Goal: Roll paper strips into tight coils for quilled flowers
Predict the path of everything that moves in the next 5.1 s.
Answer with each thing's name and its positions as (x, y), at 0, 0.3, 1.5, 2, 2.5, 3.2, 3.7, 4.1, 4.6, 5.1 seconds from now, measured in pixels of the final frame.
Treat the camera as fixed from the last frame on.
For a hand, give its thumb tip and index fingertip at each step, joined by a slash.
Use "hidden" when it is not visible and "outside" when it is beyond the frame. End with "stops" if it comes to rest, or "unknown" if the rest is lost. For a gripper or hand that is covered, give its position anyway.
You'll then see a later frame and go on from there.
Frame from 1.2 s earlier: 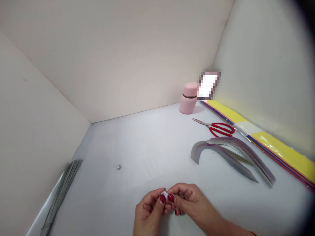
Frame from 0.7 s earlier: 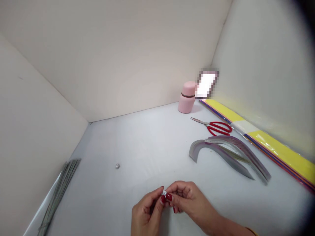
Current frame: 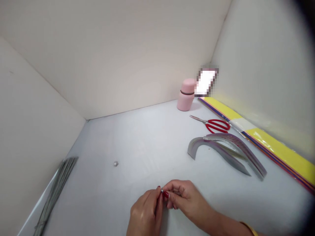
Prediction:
right hand: (163, 193)/(161, 198) (164, 194)/(162, 200) (163, 193)/(163, 198) (163, 194)/(164, 201) (167, 197)/(164, 206) (167, 198)/(161, 206) (166, 197)/(162, 203) (164, 195)/(163, 202) (164, 196)/(163, 200) (165, 196)/(164, 198)

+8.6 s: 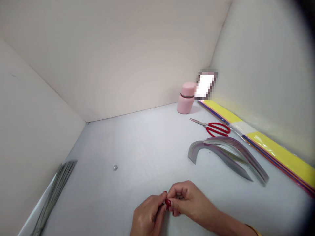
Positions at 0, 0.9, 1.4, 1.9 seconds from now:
small folded grey paper piece: (165, 202) (163, 195) stops
right hand: (165, 200)/(169, 207) (164, 197)/(166, 205) (165, 194)/(166, 205) (166, 194)/(168, 205)

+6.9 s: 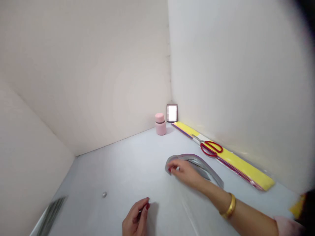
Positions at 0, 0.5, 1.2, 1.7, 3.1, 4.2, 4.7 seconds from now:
left hand: (146, 206)/(148, 202) (145, 204)/(146, 200) (144, 202)/(147, 200) (145, 202)/(147, 201) (146, 207)/(149, 202) (145, 209)/(149, 204) (145, 208)/(148, 208)
right hand: (171, 170)/(167, 169) (145, 199)/(145, 205) (146, 197)/(148, 202) (146, 199)/(149, 208) (147, 198)/(150, 210) (147, 198)/(151, 214) (148, 198)/(151, 217)

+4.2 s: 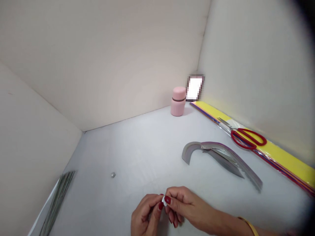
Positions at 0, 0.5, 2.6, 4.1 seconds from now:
small folded grey paper piece: (164, 201) (164, 201) (158, 199) (147, 200)
red-handled scissors: (239, 135) (239, 135) hidden (170, 211)
left hand: (160, 205)/(165, 200) (160, 204)/(164, 204) (159, 200)/(156, 198) (148, 203)/(147, 200)

